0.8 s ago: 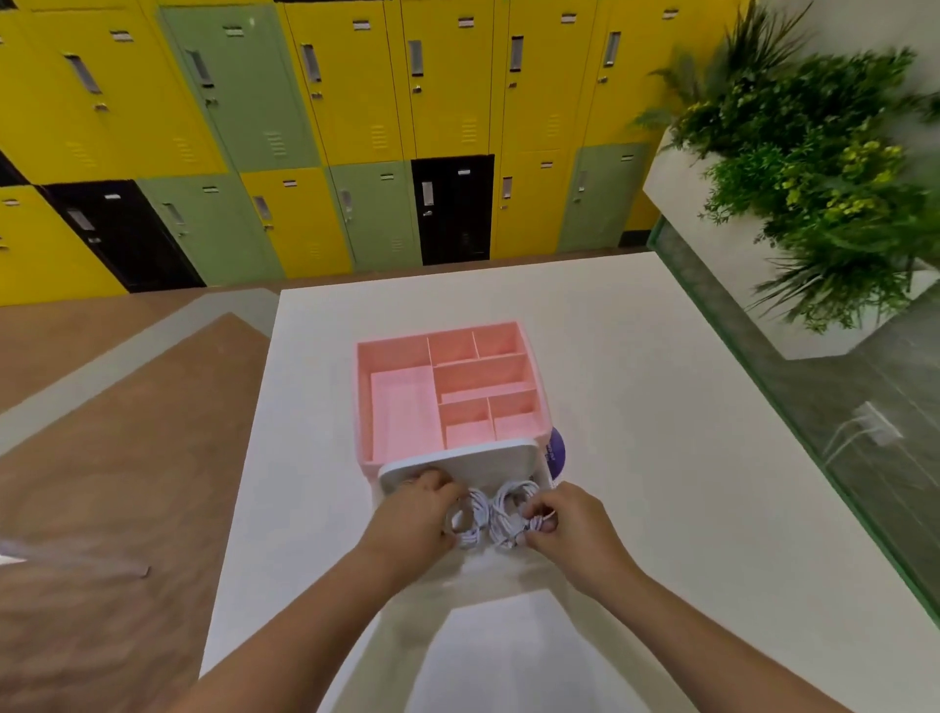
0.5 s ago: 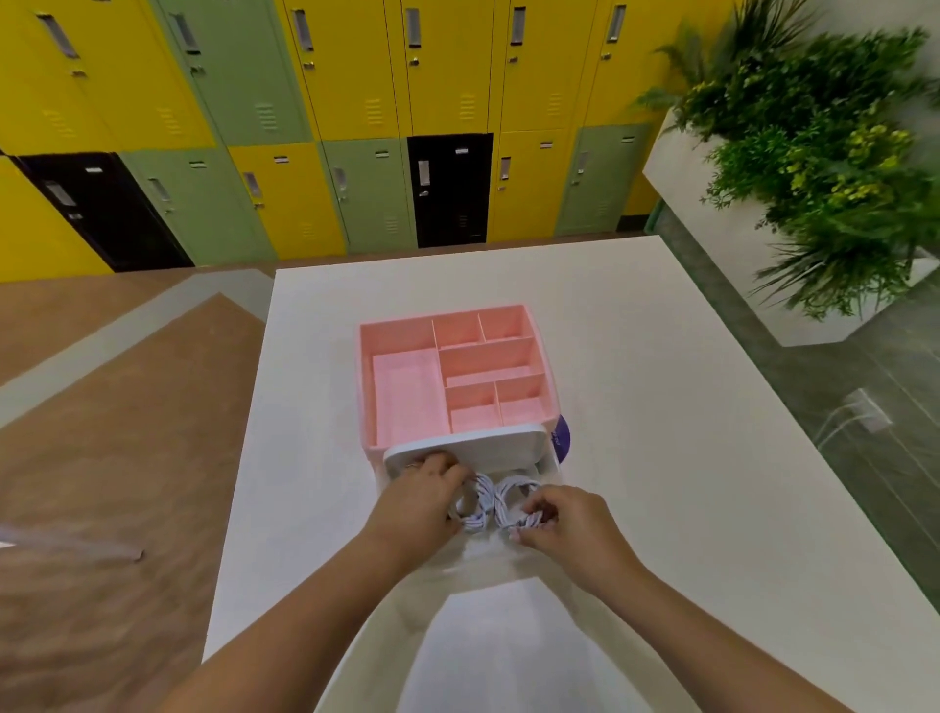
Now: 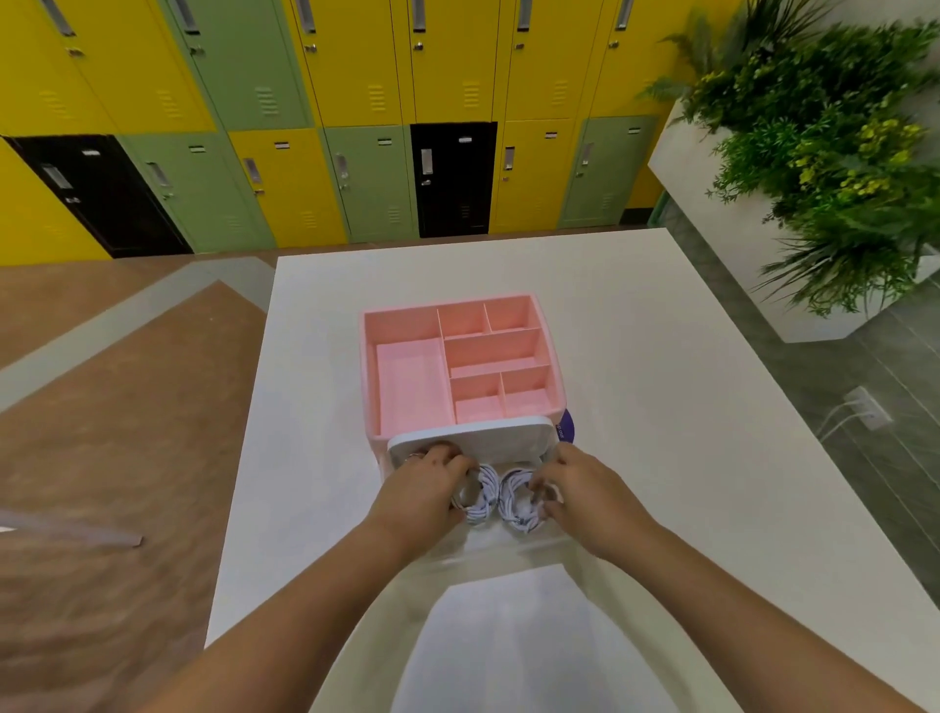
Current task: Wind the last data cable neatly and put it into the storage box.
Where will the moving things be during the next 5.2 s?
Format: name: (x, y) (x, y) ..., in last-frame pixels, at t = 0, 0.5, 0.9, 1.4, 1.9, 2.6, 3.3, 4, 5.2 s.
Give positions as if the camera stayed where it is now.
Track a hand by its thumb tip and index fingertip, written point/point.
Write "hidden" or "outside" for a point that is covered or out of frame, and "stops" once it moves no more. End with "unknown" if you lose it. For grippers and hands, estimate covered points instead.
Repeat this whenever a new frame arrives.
white storage box lid: (473, 441) (473, 441) (473, 441) (473, 441) (473, 441) (464, 446) (477, 490) (481, 488) (482, 496)
left hand: (465, 499)/(478, 453) (464, 502)/(477, 453) (465, 505)/(477, 454) (468, 509)/(475, 455) (470, 506)/(479, 460) (395, 468)/(397, 452) (408, 551)/(427, 472) (413, 550)/(439, 455) (418, 546)/(447, 455)
right hand: (540, 499)/(525, 475) (537, 503)/(532, 474) (535, 519)/(539, 481) (542, 501)/(535, 481) (540, 499)/(536, 482) (549, 464)/(540, 446) (534, 514)/(520, 459) (542, 525)/(511, 436) (556, 523)/(515, 436)

